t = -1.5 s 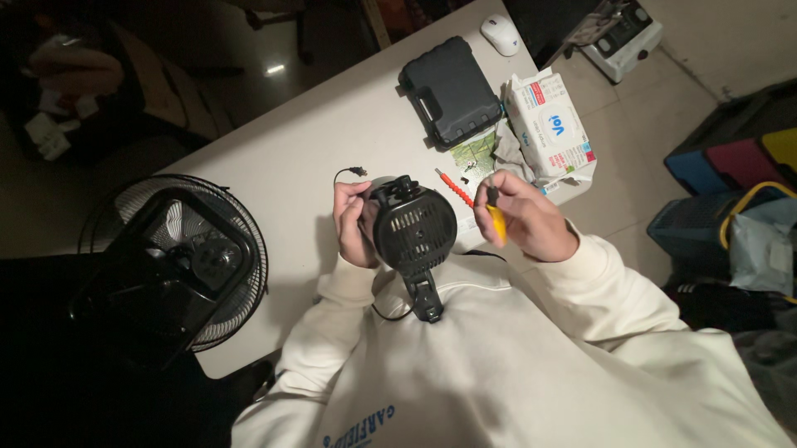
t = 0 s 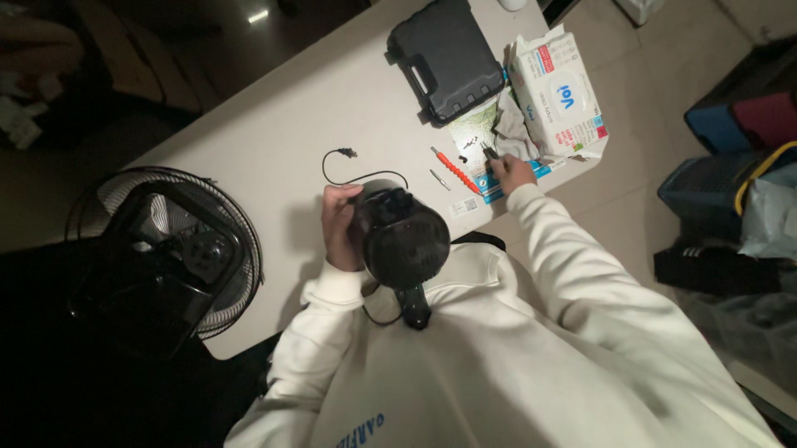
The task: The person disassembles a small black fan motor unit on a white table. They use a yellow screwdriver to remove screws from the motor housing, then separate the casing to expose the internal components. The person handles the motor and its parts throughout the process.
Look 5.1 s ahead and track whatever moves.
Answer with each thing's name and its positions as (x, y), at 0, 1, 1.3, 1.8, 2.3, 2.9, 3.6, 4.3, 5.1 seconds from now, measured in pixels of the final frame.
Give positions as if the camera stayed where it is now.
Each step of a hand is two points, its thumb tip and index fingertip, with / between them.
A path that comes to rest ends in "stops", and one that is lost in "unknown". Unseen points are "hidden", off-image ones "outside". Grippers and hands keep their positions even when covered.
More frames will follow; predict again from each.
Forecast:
black fan motor unit: (405, 241) (395, 237) (390, 242) (388, 237) (386, 235) (381, 239) (375, 241) (377, 240) (367, 244)
yellow screwdriver handle: hidden hidden hidden (450, 187) (460, 205) (464, 221) (446, 246) (458, 216) hidden
silver metal screwdriver bit: (440, 179) (440, 179) (443, 179) (449, 154) (460, 179) (451, 216) (450, 199) (450, 191) (420, 142)
left hand: (346, 208)/(354, 195) (336, 205)/(345, 195) (333, 212)/(342, 200) (330, 214)/(339, 198) (329, 214)/(339, 199) (323, 222)/(334, 208) (318, 226)/(329, 212) stops
right hand: (492, 161)/(500, 166) (454, 199)/(458, 184) (449, 199)/(452, 183) (456, 163)/(447, 171) (472, 177)/(457, 184) (478, 211)/(465, 205) (455, 251)/(428, 234) (454, 195)/(444, 201) (450, 180)/(458, 185)

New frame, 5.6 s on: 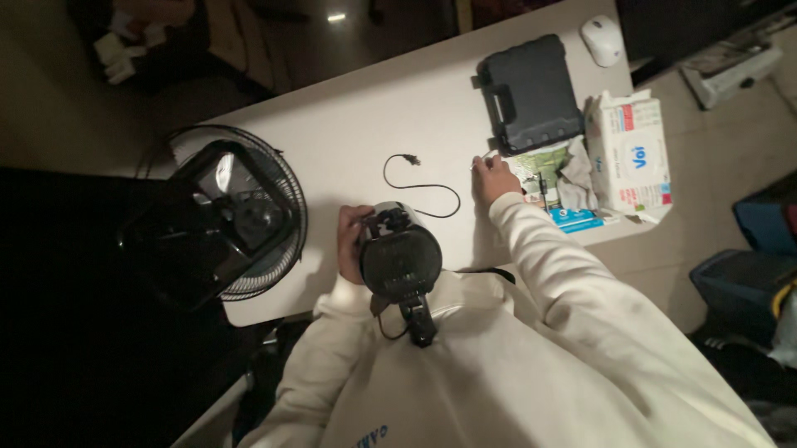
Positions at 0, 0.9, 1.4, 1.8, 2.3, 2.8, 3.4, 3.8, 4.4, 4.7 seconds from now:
black fan motor unit: (398, 256) (418, 257) (431, 248) (427, 250) (424, 248) (425, 247) (424, 243) (422, 241) (426, 246) (428, 250)
yellow screwdriver handle: hidden hidden (524, 243) (523, 240) (525, 247) (535, 245) (532, 254) (505, 265) hidden hidden
silver metal screwdriver bit: (489, 156) (493, 170) (542, 198) (543, 194) (551, 182) (547, 189) (550, 203) (537, 219) (501, 241) (481, 252)
left hand: (355, 225)/(368, 213) (376, 217)/(389, 211) (382, 213)/(396, 204) (378, 217)/(391, 208) (374, 217)/(389, 210) (374, 217)/(387, 208) (375, 216)/(386, 208) (372, 217)/(383, 210) (369, 219)/(383, 209) (371, 224)/(387, 212)
right hand: (478, 175)/(475, 160) (493, 175)/(487, 177) (546, 210)/(526, 227) (538, 212)/(511, 232) (553, 207)/(527, 232) (542, 214)/(532, 232) (548, 238)/(529, 253) (519, 258)/(513, 251) (484, 278)/(464, 267) (491, 289)/(464, 274)

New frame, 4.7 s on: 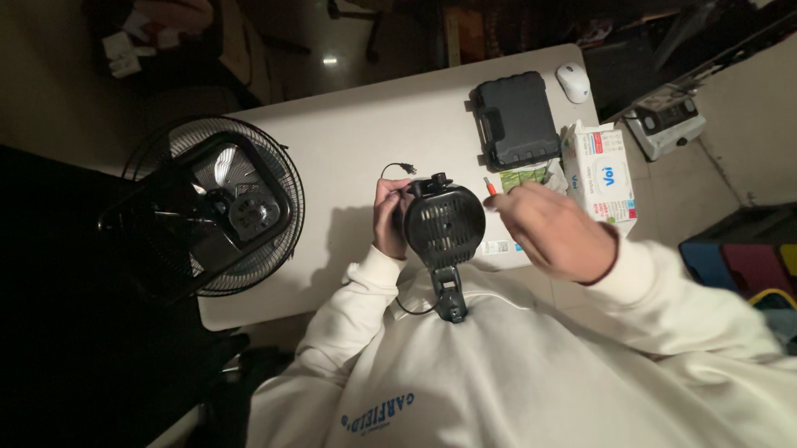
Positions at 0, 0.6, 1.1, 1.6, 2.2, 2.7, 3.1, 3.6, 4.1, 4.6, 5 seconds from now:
yellow screwdriver handle: hidden hidden hidden hidden hidden hidden (472, 223) (494, 216) (497, 240) stops
silver metal screwdriver bit: (501, 207) (466, 222) hidden hidden hidden hidden hidden hidden hidden hidden hidden
right hand: (517, 223)/(496, 205) (506, 236)/(498, 227) (500, 256)/(502, 242) (500, 249)/(499, 234) (508, 216)/(486, 197) (499, 235)/(498, 228) (490, 232)/(481, 223) (478, 236)/(478, 214) (492, 247)/(495, 244) (494, 246)/(501, 248) (487, 242)/(489, 243)

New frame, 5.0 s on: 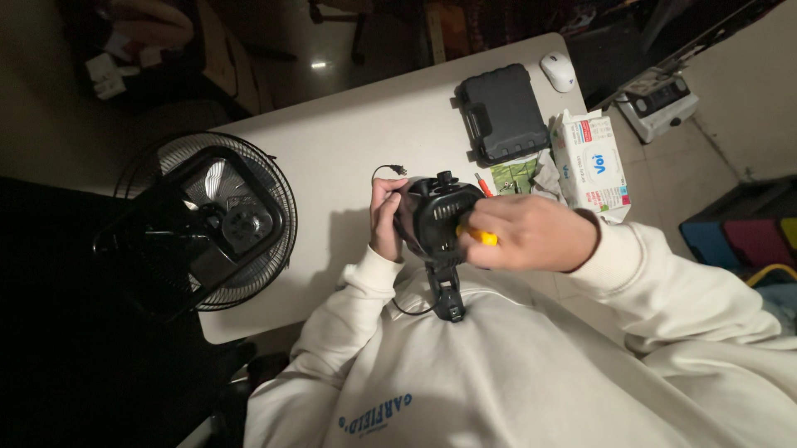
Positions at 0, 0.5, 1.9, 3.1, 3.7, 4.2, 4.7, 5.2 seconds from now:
yellow screwdriver handle: (481, 235) (482, 223) (461, 223) hidden (516, 204) (530, 190) (552, 171) (555, 215)
slim black-grip screwdriver shaft: hidden hidden hidden (513, 191) (513, 191) (524, 188) (536, 159) (521, 206)
left hand: (395, 197)/(403, 187) (392, 196)/(399, 187) (396, 194)/(405, 185) (397, 195)/(406, 186) (401, 189)/(409, 188) (407, 183)/(418, 183) (405, 186)/(415, 178) (412, 186)/(421, 178)
right hand: (475, 239)/(477, 240) (469, 239)/(475, 200) (497, 241)/(478, 233) (555, 217)/(568, 207) (504, 203)/(513, 192) (514, 197)/(520, 195) (532, 170)/(538, 161) (517, 212)/(527, 192)

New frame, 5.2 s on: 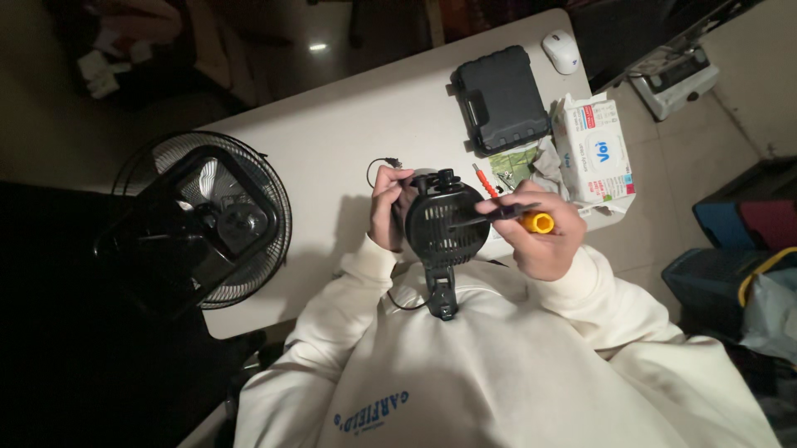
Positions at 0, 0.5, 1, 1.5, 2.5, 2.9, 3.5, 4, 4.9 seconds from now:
black fan motor unit: (443, 220) (442, 221) (435, 219) (431, 217) stops
yellow screwdriver handle: (537, 223) (530, 246) (554, 215) (533, 209) (509, 196) (507, 194) (503, 198) (502, 193) (515, 224)
slim black-grip screwdriver shaft: (501, 214) (488, 231) (519, 205) (555, 163) (536, 123) (551, 124) (537, 119) (528, 143) (547, 204)
left hand: (397, 187)/(407, 177) (393, 188)/(402, 178) (386, 192)/(395, 180) (382, 190)/(392, 179) (384, 189)/(394, 178) (382, 189)/(394, 179) (379, 192)/(389, 183) stops
right hand: (498, 219)/(507, 199) (473, 237)/(494, 218) (516, 212)/(534, 197) (569, 162)/(553, 158) (525, 145)/(510, 157) (539, 143)/(516, 149) (533, 144)/(515, 169) (532, 154)/(506, 174) (550, 224)/(516, 227)

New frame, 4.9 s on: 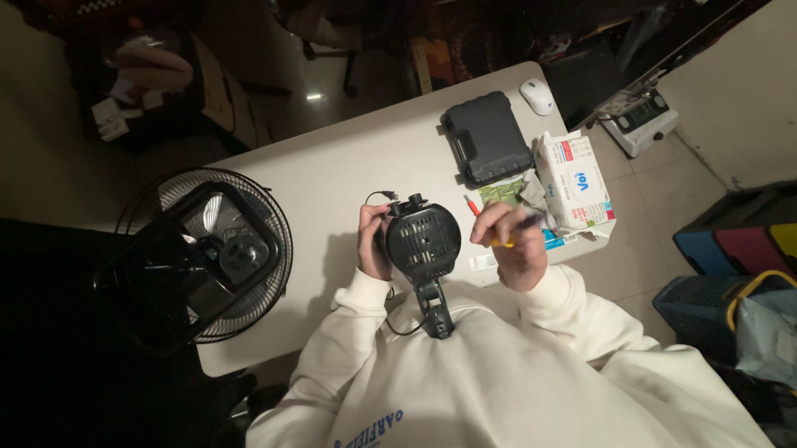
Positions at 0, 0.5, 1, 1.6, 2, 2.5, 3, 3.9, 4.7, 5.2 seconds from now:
black fan motor unit: (422, 240) (422, 241) (420, 239) (423, 243) (427, 243) (431, 244) (436, 241) (442, 242) (437, 248) (434, 248)
yellow screwdriver handle: (502, 241) (493, 247) (462, 345) (467, 312) (483, 247) (459, 250) (453, 249) (461, 253) (469, 254) (468, 259)
slim black-grip screwdriver shaft: (529, 221) (512, 218) (463, 302) (449, 296) (440, 251) (440, 253) hidden hidden (450, 257) (453, 259)
left hand: (375, 220)/(384, 213) (376, 220)/(384, 211) (374, 218)/(383, 209) (373, 220)/(383, 211) (380, 218)/(388, 209) (384, 219)/(393, 210) (387, 219)/(396, 211) (398, 216)/(407, 207) (391, 220)/(400, 210) (390, 221)/(395, 212)
right hand: (533, 239)/(504, 245) (528, 211)/(502, 216) (468, 294)/(470, 313) (474, 303)/(432, 307) (486, 262)/(463, 238) (481, 269)/(471, 253) (476, 268)/(482, 256) (503, 274)/(493, 266) (515, 265)/(489, 253) (502, 276)/(487, 259)

